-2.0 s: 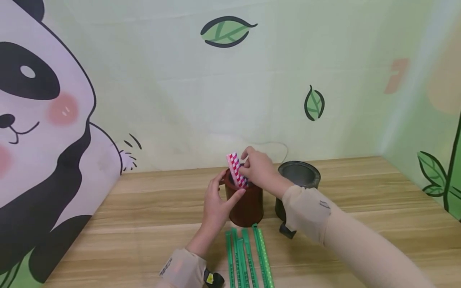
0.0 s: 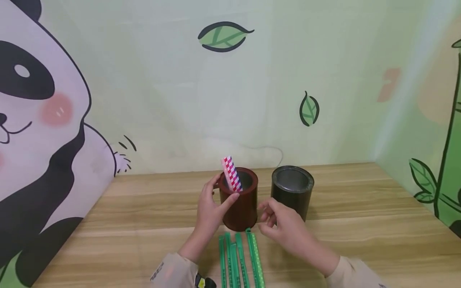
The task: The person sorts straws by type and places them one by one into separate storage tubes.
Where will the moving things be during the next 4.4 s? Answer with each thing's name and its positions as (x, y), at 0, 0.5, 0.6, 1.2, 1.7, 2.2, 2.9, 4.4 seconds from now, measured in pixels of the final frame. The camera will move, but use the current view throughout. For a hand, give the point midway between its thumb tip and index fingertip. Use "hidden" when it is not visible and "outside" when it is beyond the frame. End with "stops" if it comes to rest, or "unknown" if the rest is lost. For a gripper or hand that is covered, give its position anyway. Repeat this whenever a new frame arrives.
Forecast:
green polka-dot straw: (259, 261) (259, 261) (259, 261) (259, 261) (258, 264) (262, 264) (266, 262) (268, 158)
right hand: (254, 212) (254, 226) (254, 229) (252, 239) (251, 242) (251, 243) (252, 237) (267, 136)

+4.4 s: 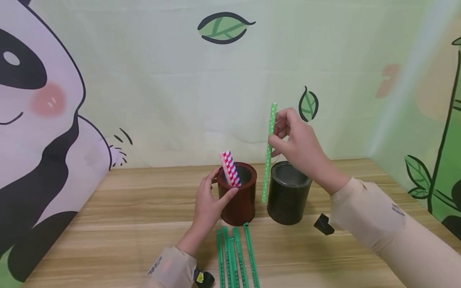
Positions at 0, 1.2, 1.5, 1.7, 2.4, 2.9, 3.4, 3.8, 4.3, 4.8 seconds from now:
green polka-dot straw: (269, 153) (241, 159) (237, 165) (234, 167) (230, 169) (237, 167) stops
left hand: (226, 175) (226, 174) (226, 175) (226, 175) (226, 175) (226, 176) (218, 183) (223, 202) (225, 231) (222, 248)
right hand: (267, 131) (236, 149) (231, 160) (230, 164) (229, 168) (236, 168) (263, 156) (281, 157) (291, 164) (291, 166)

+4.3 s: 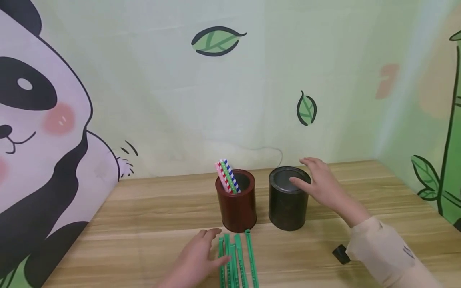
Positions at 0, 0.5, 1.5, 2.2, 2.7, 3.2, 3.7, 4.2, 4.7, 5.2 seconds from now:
green wrapped straw: (222, 263) (222, 263) (217, 267) (213, 262) (221, 252) (239, 227) (253, 183) (259, 150) (266, 141) (274, 155)
left hand: (225, 236) (223, 254) (217, 252) (217, 241) (226, 229) (242, 200) (252, 170) (255, 144) (261, 137) (270, 152)

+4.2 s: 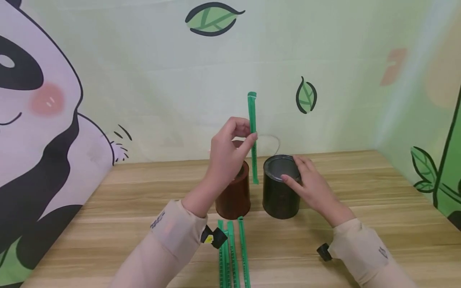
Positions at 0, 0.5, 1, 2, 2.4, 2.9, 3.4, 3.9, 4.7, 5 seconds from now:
green wrapped straw: (254, 138) (261, 130) (270, 144) (274, 164) (283, 169) stops
left hand: (250, 132) (257, 126) (266, 141) (268, 164) (264, 165) (246, 183) (229, 207) (224, 229) (221, 233) (220, 233)

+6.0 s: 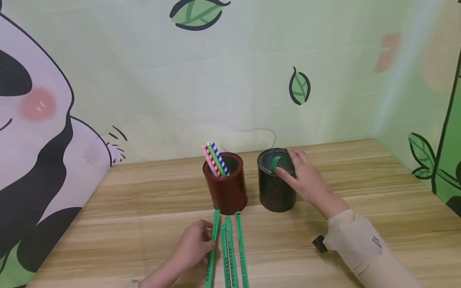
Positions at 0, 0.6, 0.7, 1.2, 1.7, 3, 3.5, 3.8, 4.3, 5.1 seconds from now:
green wrapped straw: (212, 249) (216, 238) (218, 235) (234, 212) (241, 170) (267, 134) (271, 144) (274, 150) (278, 158) (278, 158)
left hand: (214, 227) (219, 212) (221, 208) (236, 182) (241, 151) (261, 124) (264, 143) (267, 151) (267, 156) (250, 180)

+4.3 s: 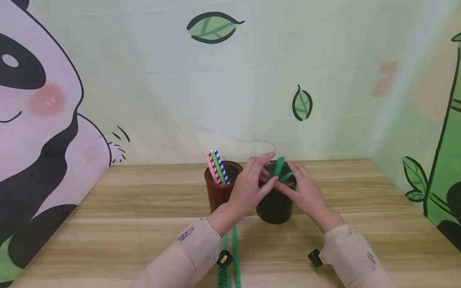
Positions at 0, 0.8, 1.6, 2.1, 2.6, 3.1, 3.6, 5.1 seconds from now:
green wrapped straw: (220, 275) (220, 275) (220, 275) (220, 275) (219, 267) (216, 267) (213, 266) (217, 238)
left hand: (270, 165) (252, 187) (230, 216) (220, 237) (219, 244) (218, 244) (215, 243) (219, 204)

